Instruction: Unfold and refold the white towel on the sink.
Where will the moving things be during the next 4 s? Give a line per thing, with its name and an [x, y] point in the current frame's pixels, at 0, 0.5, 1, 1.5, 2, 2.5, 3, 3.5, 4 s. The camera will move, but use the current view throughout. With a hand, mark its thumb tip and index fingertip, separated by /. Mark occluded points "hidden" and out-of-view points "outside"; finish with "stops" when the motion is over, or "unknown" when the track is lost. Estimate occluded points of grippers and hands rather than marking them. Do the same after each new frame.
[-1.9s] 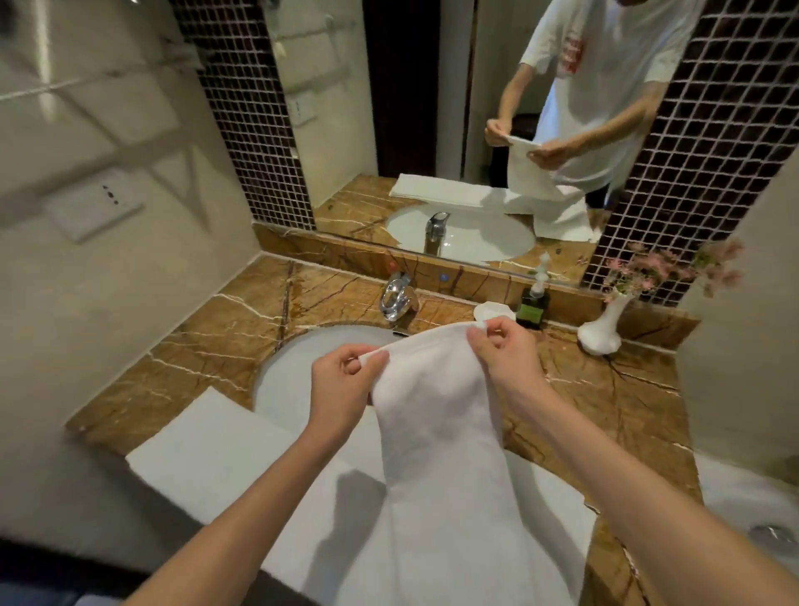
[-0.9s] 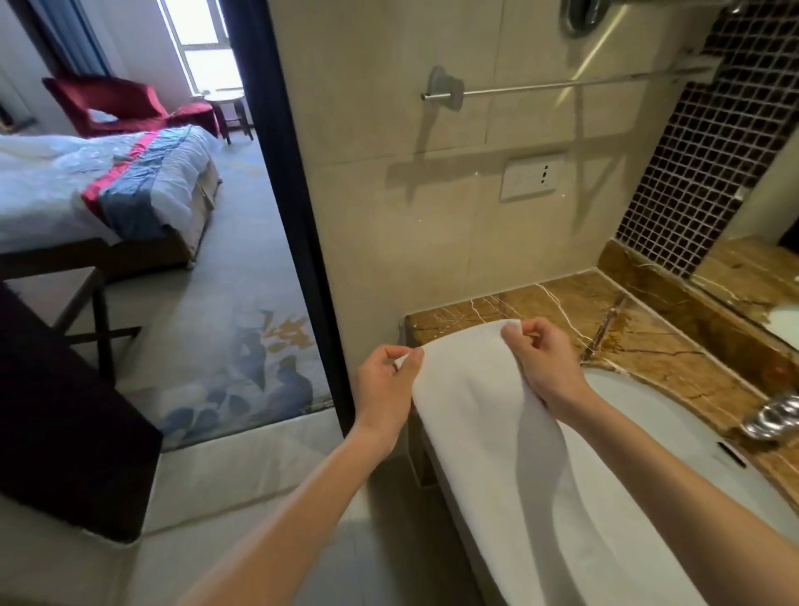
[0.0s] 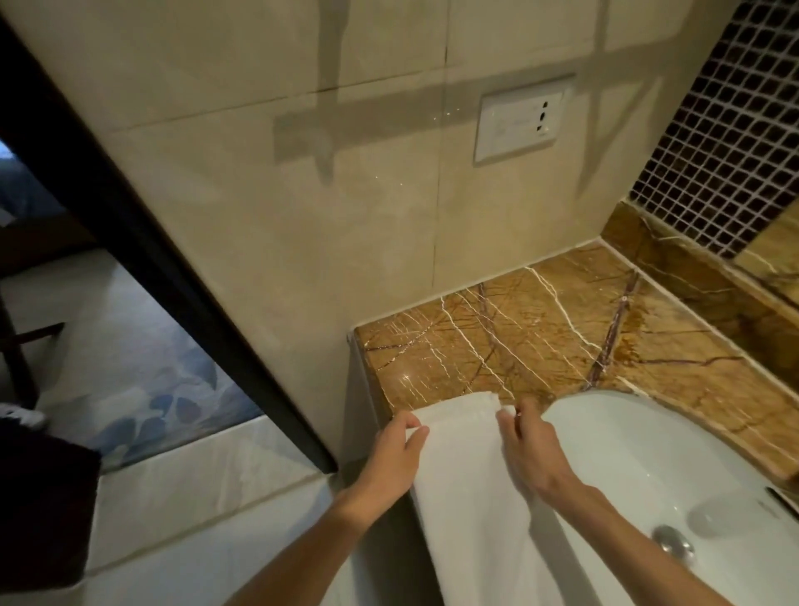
white towel: [497, 562] [486, 554] [488, 555] [494, 572] outside outside outside outside outside
left hand: [424, 424]/[423, 426] [406, 413]/[405, 413] [410, 411]/[401, 412] [417, 429]/[401, 406] [467, 555]/[452, 494] outside outside outside outside
right hand: [503, 407]/[509, 426] [482, 391]/[492, 404] [482, 395]/[491, 404] [485, 431]/[487, 417] [499, 561]/[506, 502] outside outside outside outside

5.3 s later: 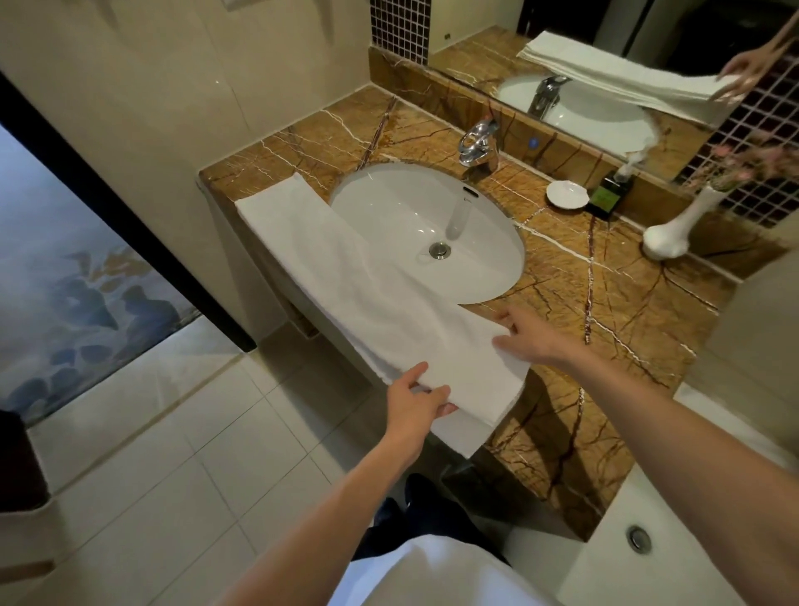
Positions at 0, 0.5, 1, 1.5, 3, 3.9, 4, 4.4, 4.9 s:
white towel: [372, 304] [374, 310] [369, 307] [369, 304] [368, 301] [366, 295] [366, 295] [370, 296] [365, 289]
left hand: [448, 387]/[427, 363] [432, 405]/[424, 380] [434, 417]/[430, 398] [437, 417]/[436, 403] [431, 422]/[430, 411] [432, 383]/[408, 348] [433, 385]/[408, 349] [404, 344]/[383, 313] [378, 312]/[357, 286]
right hand: [494, 340]/[491, 324] [500, 353]/[511, 359] [500, 357]/[517, 367] [501, 383]/[504, 364] [513, 366]/[515, 376] [450, 369]/[445, 334] [449, 370]/[445, 336] [416, 350]/[412, 315] [388, 315]/[377, 288]

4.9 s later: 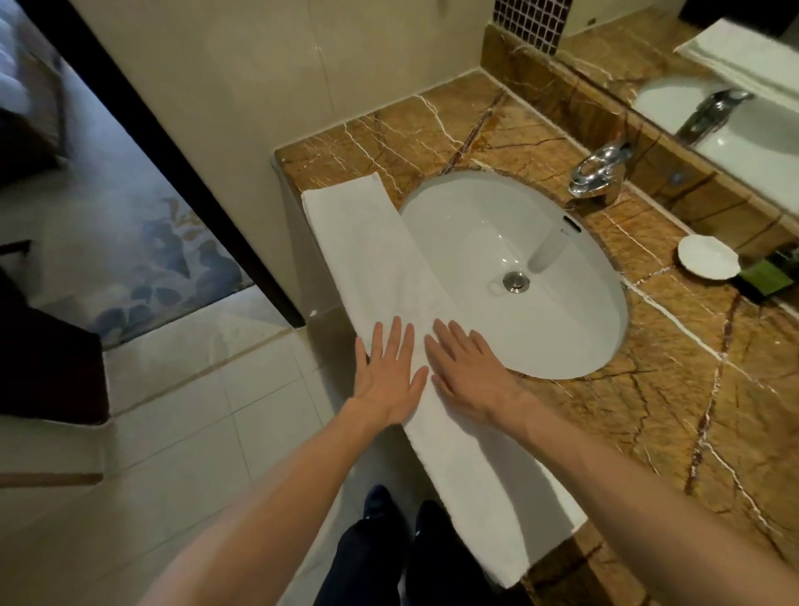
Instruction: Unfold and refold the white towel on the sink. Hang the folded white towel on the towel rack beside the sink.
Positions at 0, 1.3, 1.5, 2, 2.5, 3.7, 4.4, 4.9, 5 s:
white towel: [415, 331] [392, 309] [393, 309] [399, 300] [384, 240] outside outside outside outside
left hand: [424, 363]/[407, 324] [361, 316]/[355, 309] [362, 309]/[362, 318] [368, 299]/[373, 297] [336, 230]/[344, 225] outside outside unknown
right hand: [434, 371]/[429, 333] [420, 290]/[430, 291] [423, 292]/[431, 290] [425, 283]/[438, 282] [413, 214]/[411, 228] outside unknown

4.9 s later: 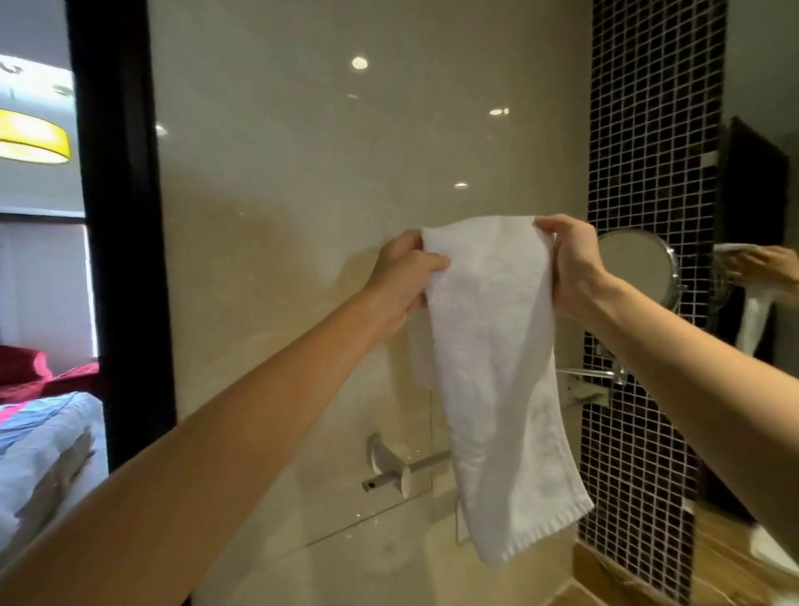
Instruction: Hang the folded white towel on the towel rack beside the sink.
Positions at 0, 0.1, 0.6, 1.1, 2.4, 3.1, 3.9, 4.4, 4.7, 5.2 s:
white towel: [497, 356] [484, 368] [464, 437] [473, 506] [470, 555] [474, 547] [467, 541] [465, 531] [464, 532] [457, 530]
left hand: [443, 268]/[450, 252] [439, 281]/[444, 264] [417, 360]/[429, 350] [419, 415]/[418, 406] [456, 450]/[448, 446] [465, 445]/[459, 443] outside outside outside outside
right hand: [531, 223]/[513, 236] [522, 240]/[503, 253] [484, 330]/[468, 339] [482, 398]/[480, 404] [458, 451]/[452, 434] [470, 449]/[462, 433] [477, 472]/[462, 445] [458, 447]/[460, 448] [456, 448]/[451, 444] [457, 457]/[453, 451]

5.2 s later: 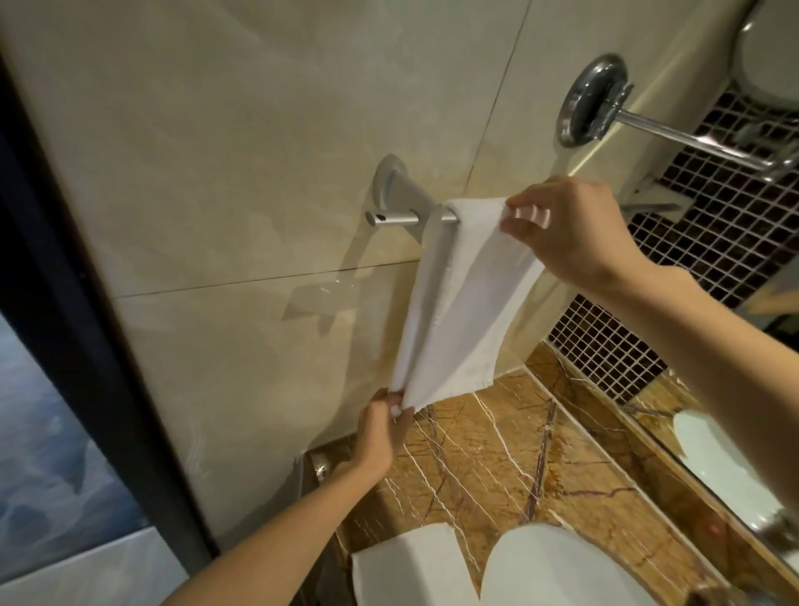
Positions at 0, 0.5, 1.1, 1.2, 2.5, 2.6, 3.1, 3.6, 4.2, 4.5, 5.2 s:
left hand: [414, 429]/[412, 419] [406, 415]/[407, 414] [415, 423]/[407, 400] [414, 423]/[408, 408] [419, 427]/[419, 422] [422, 430]/[421, 424] [412, 424]/[408, 413] [409, 430]/[408, 417] [444, 440]/[423, 423] [441, 433]/[442, 434] [458, 454]/[460, 442]
right hand: [506, 215]/[500, 208] [512, 220]/[501, 198] [509, 210]/[500, 192] [511, 209]/[499, 192] [499, 390]/[503, 348] [493, 399]/[486, 363] [493, 410]/[492, 400] [504, 414]/[496, 406] [515, 416]/[512, 408] stops

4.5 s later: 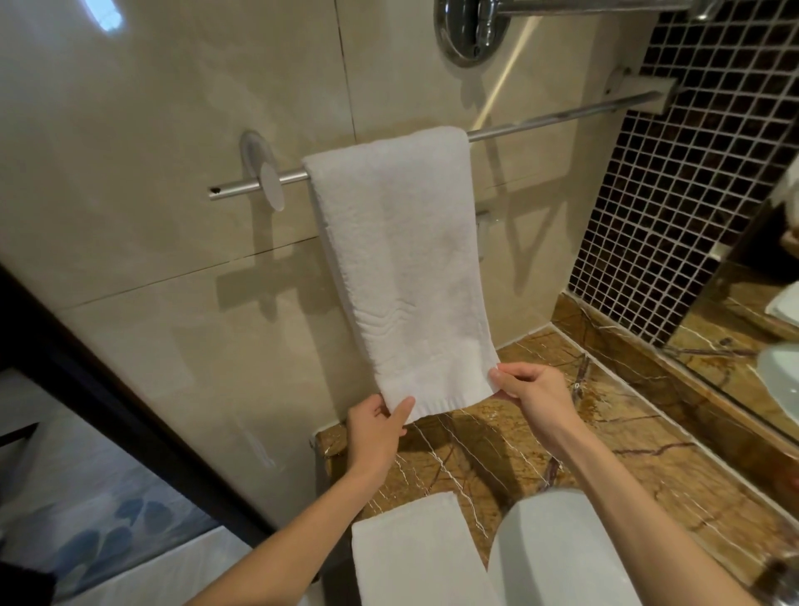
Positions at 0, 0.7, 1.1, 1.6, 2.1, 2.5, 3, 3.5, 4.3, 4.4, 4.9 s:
white towel: [404, 272] [404, 273] [406, 272] [408, 272] [410, 272] [411, 279] [410, 279] [411, 278] [420, 268] [421, 266] [425, 262]
left hand: [410, 399]/[410, 400] [427, 418]/[418, 405] [411, 418]/[411, 421] [407, 414]/[404, 399] [402, 418]/[399, 403] [403, 437]/[401, 422] [394, 391]/[384, 394] [387, 399]/[389, 395] [391, 395]/[394, 395] [391, 388]/[393, 387] [389, 374]/[393, 376]
right hand: [489, 374]/[487, 368] [482, 377]/[480, 370] [485, 377]/[482, 372] [486, 379]/[483, 374] [490, 375]/[486, 371] [490, 376]/[485, 378] [493, 378]/[488, 379] [492, 375]/[491, 374] [480, 369]/[474, 374] [480, 367]/[474, 373] [478, 353]/[474, 357]

